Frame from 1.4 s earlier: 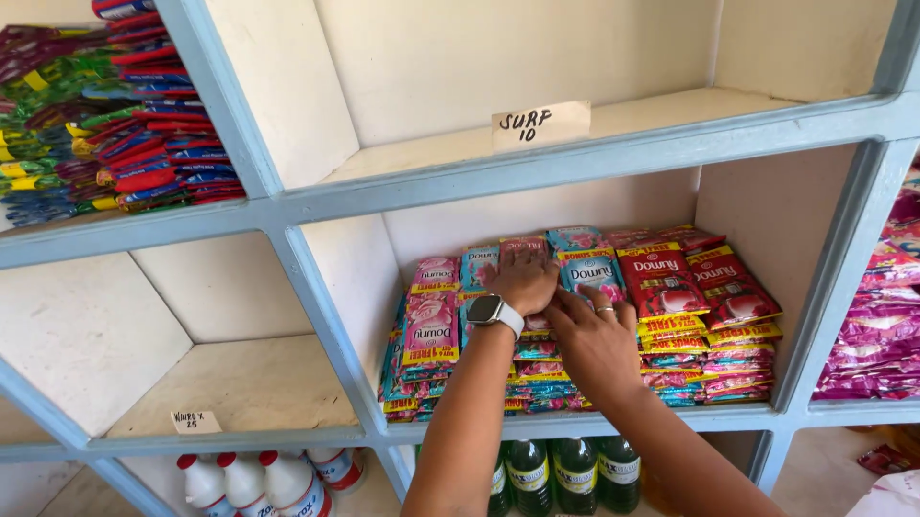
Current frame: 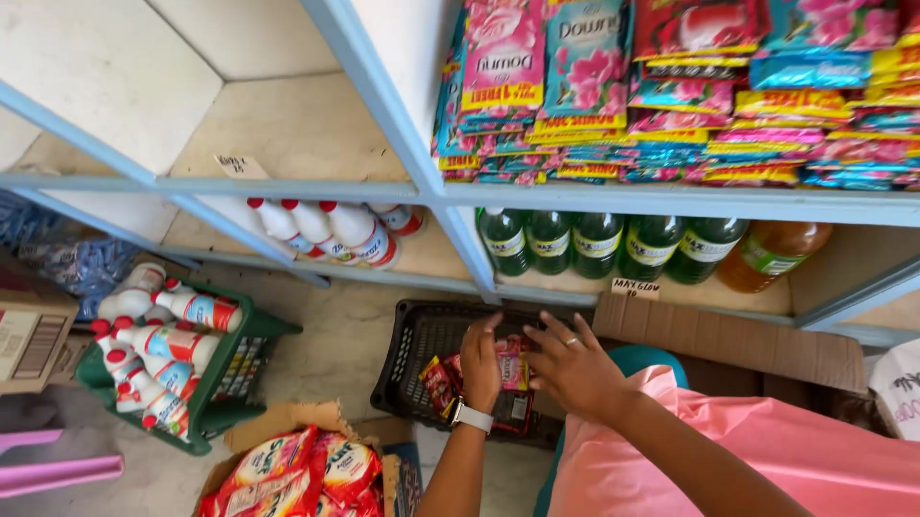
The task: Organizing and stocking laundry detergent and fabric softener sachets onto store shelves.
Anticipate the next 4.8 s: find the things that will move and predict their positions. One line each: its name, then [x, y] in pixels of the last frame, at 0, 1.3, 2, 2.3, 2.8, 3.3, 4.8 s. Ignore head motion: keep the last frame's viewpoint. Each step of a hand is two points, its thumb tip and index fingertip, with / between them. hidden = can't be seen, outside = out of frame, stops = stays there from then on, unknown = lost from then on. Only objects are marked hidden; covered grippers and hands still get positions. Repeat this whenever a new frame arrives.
red Downy sachet strip: hidden hidden [463, 352] [488, 319] [548, 316] [566, 315] [569, 82]
left hand: [487, 329]/[502, 315] [470, 394]/[461, 394] [443, 366]/[444, 359] [469, 352]/[472, 335] [518, 343]/[517, 333] [582, 362]/[551, 321] [553, 106]/[521, 33]
right hand: [536, 384]/[526, 353] [544, 403]/[547, 379] [547, 400]/[546, 377] [515, 396]/[514, 339] [582, 322]/[583, 279] [660, 299]/[617, 276] [599, 221]/[618, 159]

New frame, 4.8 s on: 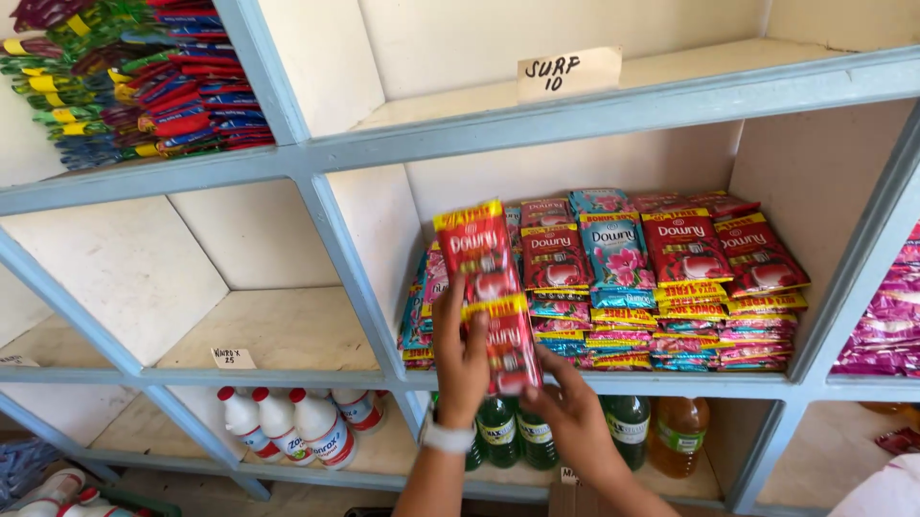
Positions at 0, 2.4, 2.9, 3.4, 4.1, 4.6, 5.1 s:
red Downy sachet strip: [489, 299] [482, 262] [482, 262] [482, 262] [511, 233] [480, 265] [480, 265]
right hand: [528, 394]/[537, 349] [493, 352]/[495, 301] [489, 363]/[485, 323] [516, 333]/[512, 290] [540, 256]/[556, 219] outside/[487, 503] outside

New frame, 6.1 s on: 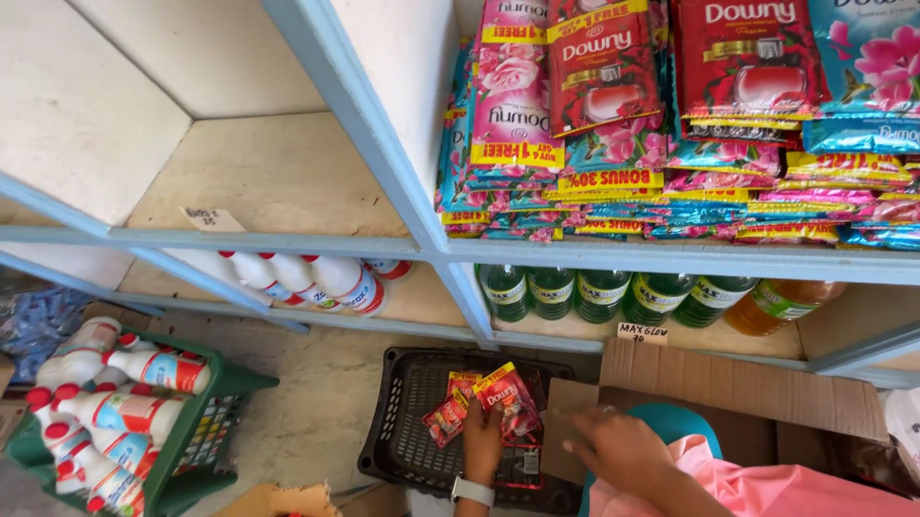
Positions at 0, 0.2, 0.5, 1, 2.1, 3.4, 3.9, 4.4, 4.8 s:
small stack of red Downy sachets: [506, 398] [522, 417] [552, 406] [586, 383] [555, 392] [467, 47] [452, 64] [461, 55] [456, 115]
left hand: [498, 403]/[495, 396] [511, 415]/[509, 399] [509, 411]/[495, 381] [506, 460]/[478, 439] [521, 425]/[525, 412] [481, 128]/[482, 91] [480, 118]/[466, 111] [470, 90]/[462, 88] [476, 184]/[476, 181]
right hand: [571, 447]/[565, 413] [554, 416]/[552, 377] [571, 398]/[560, 390] [604, 384]/[591, 370] [588, 373]/[560, 377] [553, 194]/[528, 134] [545, 186]/[513, 131] stops

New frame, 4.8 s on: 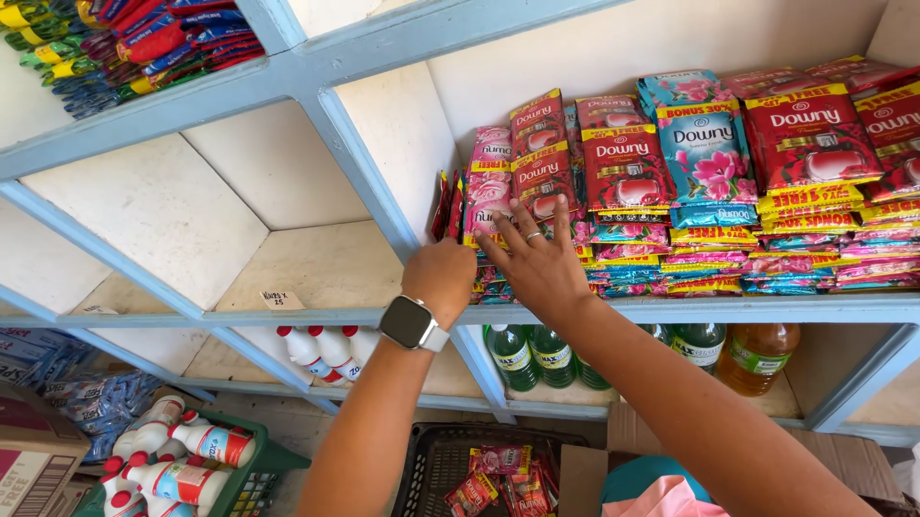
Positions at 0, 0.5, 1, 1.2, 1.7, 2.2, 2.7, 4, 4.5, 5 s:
bunch of red Downy sachet strips: [526, 495] [526, 495] [531, 500] [533, 505] [533, 505] [539, 506] [515, 489] [544, 431] [514, 435] [491, 394]
left hand: [461, 264]/[462, 262] [454, 298]/[460, 301] outside outside [538, 507]/[506, 502] [536, 508]/[530, 505] [504, 510]/[508, 488] [530, 492]/[525, 467] [502, 404]/[495, 384] [454, 355]/[444, 346]
right hand: [510, 264]/[480, 229] [517, 280]/[484, 245] [562, 502]/[534, 464] [573, 511]/[555, 478] [570, 508]/[559, 479] [568, 500]/[553, 471] [535, 466]/[533, 454] [558, 406]/[559, 389] [546, 444]/[533, 407] [572, 435]/[535, 446]

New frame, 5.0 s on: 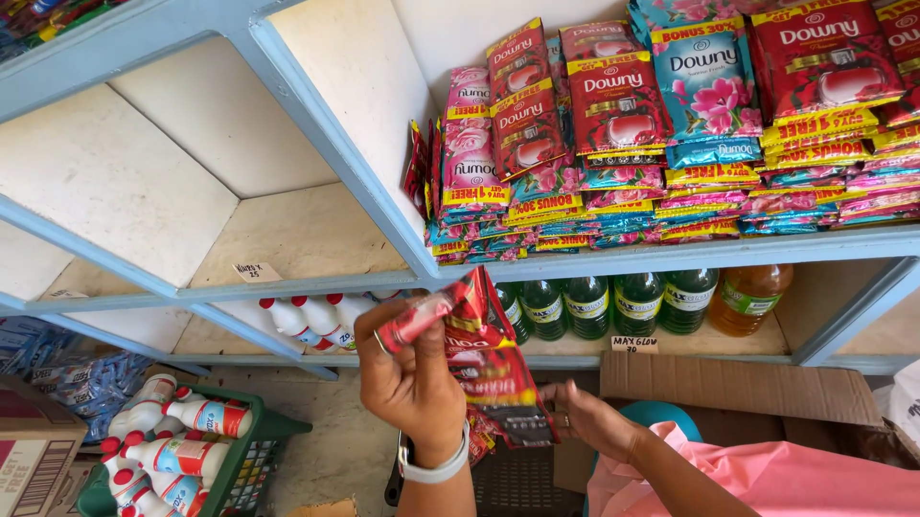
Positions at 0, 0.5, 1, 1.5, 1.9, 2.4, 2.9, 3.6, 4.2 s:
bunch of red Downy sachet strips: [482, 352] [526, 421] [559, 350] [909, 53] [861, 20] outside stops
bunch of red and pink Downy sachets: [472, 425] [472, 425] [472, 425] [472, 425] [472, 425] [472, 425] [472, 425] [488, 427] [526, 441]
left hand: [437, 316]/[425, 307] [511, 377]/[503, 373] [559, 399]/[530, 341] [873, 69]/outside outside outside [522, 428]/[525, 406] [474, 449]/[454, 428] [557, 424]/[515, 408]
right hand: [566, 383]/[530, 396] [564, 356]/[505, 377] [579, 382]/[573, 329] outside outside [856, 317]/[835, 275] [568, 438]/[554, 398] [555, 489]/[550, 462] [554, 477]/[552, 458]

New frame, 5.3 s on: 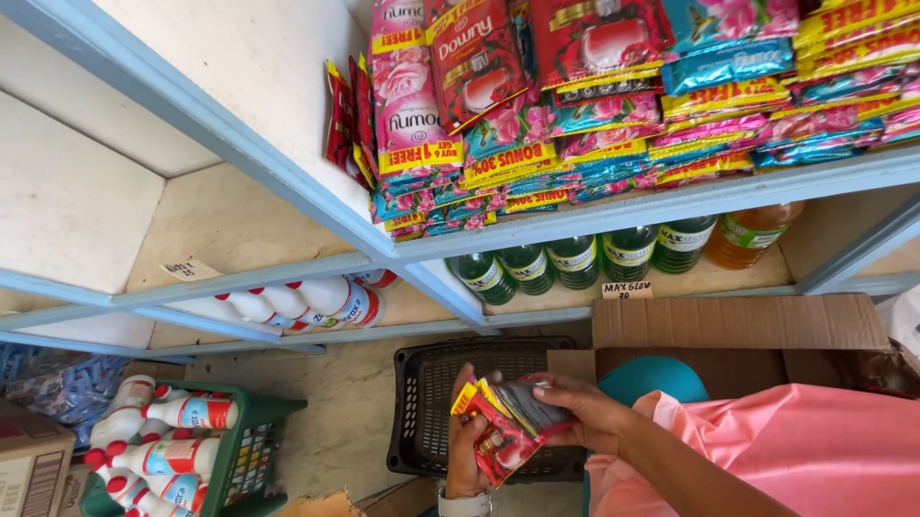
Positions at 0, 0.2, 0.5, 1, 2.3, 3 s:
bunch of red and pink Downy sachets: [507, 421] [516, 406] [496, 404] [520, 393] [584, 409] [644, 433]
left hand: [481, 415]/[465, 370] [480, 398]/[454, 367] [421, 403]/[425, 390] [483, 386]/[481, 375] [570, 430]/[520, 369] [630, 456]/[591, 392]
right hand: [539, 385]/[529, 383] [551, 388]/[543, 377] [558, 382]/[553, 374] [556, 384]/[548, 373] [609, 422]/[603, 388] [671, 457]/[688, 422]

